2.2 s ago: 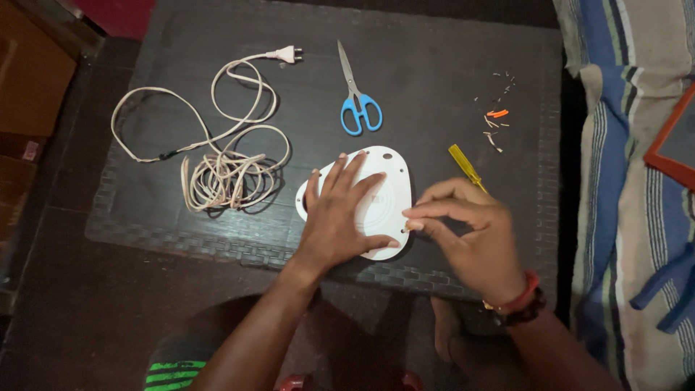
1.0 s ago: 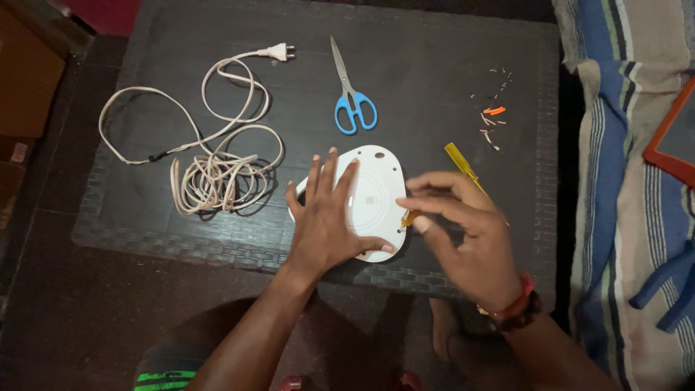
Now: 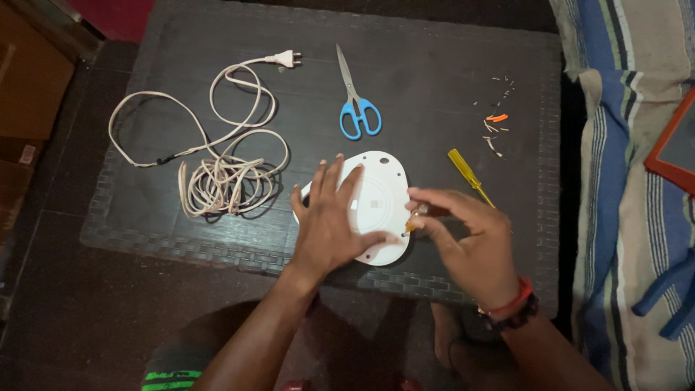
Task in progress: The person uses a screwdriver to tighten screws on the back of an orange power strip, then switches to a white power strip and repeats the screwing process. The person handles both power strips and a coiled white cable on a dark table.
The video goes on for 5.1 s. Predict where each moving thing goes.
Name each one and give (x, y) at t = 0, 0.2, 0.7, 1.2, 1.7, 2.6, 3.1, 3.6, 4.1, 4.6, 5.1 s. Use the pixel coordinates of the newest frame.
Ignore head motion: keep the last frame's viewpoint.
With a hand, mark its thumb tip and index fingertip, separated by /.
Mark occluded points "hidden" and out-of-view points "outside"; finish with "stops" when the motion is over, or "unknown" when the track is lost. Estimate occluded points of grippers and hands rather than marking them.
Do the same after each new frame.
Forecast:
white power strip: (362, 207) (361, 207) (364, 223) (384, 241) (399, 241) (394, 248) (393, 251) (393, 254) stops
amber-handled screwdriver: (413, 220) (418, 213) (441, 204) (456, 196) (464, 175) (432, 179) (422, 184) (403, 193) (394, 191) (404, 186) (399, 192)
left hand: (391, 242)/(358, 166) (379, 206)/(352, 165) (364, 213)/(330, 164) (395, 220)/(376, 194) (408, 223)/(385, 202) (390, 223)/(381, 199) (391, 227)/(383, 204) (392, 228)/(384, 205) (393, 229)/(387, 204) stops
right hand: (414, 218)/(408, 192) (429, 212)/(408, 188) (454, 193)/(455, 164) (492, 167)/(495, 153) (484, 163)/(502, 140) (453, 175)/(461, 152) (439, 181)/(444, 161) (416, 190)/(407, 173) (395, 181)/(394, 165) (417, 171)/(403, 150) (414, 189)/(402, 165)

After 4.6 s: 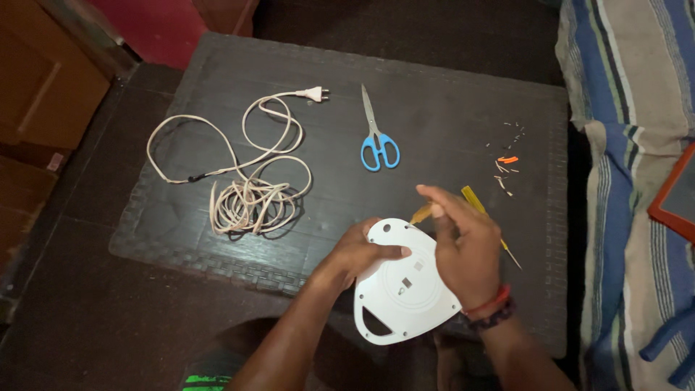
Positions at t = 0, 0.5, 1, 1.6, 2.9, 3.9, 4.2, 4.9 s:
right hand: (433, 202)/(422, 183) (429, 218)/(420, 195) (425, 212)/(426, 195) (410, 221)/(414, 201) (435, 212)/(423, 194) (429, 211)/(429, 195) (441, 216)/(432, 193) (450, 213)/(437, 192)

